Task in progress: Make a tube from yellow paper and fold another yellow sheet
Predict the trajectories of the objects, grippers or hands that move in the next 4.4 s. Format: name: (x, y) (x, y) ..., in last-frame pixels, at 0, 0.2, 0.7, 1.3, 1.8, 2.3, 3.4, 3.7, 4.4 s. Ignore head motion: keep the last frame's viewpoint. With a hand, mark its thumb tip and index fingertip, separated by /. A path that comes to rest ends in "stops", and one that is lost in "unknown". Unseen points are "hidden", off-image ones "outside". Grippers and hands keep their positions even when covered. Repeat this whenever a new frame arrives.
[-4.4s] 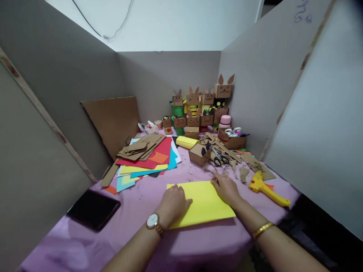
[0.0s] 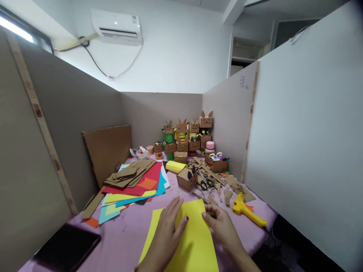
folded yellow paper sheet: (183, 238) (179, 249) (194, 268) outside (177, 264) (175, 240) (175, 239) (176, 238) (187, 244)
left hand: (183, 217)/(182, 201) (190, 213)/(193, 208) (195, 235)/(193, 246) (194, 249)/(189, 259) (190, 216)/(189, 226) (188, 204)/(186, 202) (188, 205)/(187, 202) (189, 205)/(187, 201) (195, 202)/(193, 208)
right hand: (200, 212)/(199, 212) (201, 225)/(198, 226) (205, 240)/(200, 252) (203, 250)/(197, 261) (195, 217)/(195, 227) (200, 213)/(196, 213) outside/(186, 239) outside/(195, 265) (201, 208)/(194, 209)

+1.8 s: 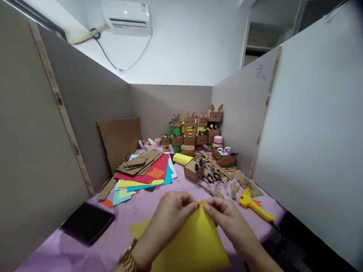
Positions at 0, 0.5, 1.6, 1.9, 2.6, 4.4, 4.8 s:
folded yellow paper sheet: (184, 243) (181, 224) (181, 223) (182, 223) (192, 228) stops
left hand: (197, 203)/(196, 212) (193, 193)/(191, 192) (194, 195)/(192, 192) (194, 194)/(193, 191) (201, 192)/(199, 197) (166, 199)/(167, 206) (165, 200)/(166, 206)
right hand: (203, 204)/(202, 213) (205, 202)/(201, 202) (193, 254)/(191, 224) outside/(200, 248) (208, 197)/(201, 198) (213, 196)/(216, 201) (220, 195)/(222, 198)

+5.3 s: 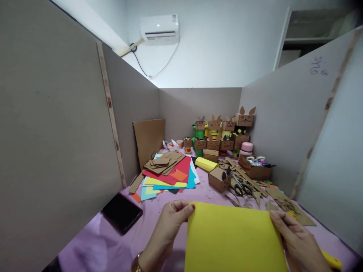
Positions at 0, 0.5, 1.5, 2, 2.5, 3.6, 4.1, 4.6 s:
folded yellow paper sheet: (231, 243) (210, 231) (209, 230) (208, 231) (209, 232) stops
left hand: (196, 206)/(196, 214) (187, 196)/(187, 200) (216, 238)/(226, 239) outside outside (209, 224)/(207, 207) (209, 223)/(198, 204) (203, 223)/(200, 207)
right hand: (267, 214)/(268, 216) (235, 207)/(234, 216) (231, 214)/(233, 211) (231, 215)/(233, 211) unknown

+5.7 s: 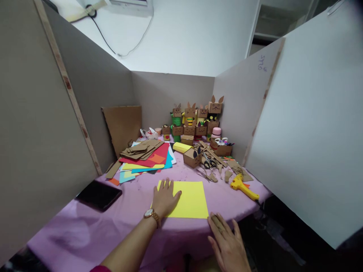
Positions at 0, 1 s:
left hand: (179, 192)/(174, 182) (174, 239)/(175, 213)
right hand: (211, 236)/(206, 220) (199, 233)/(197, 211)

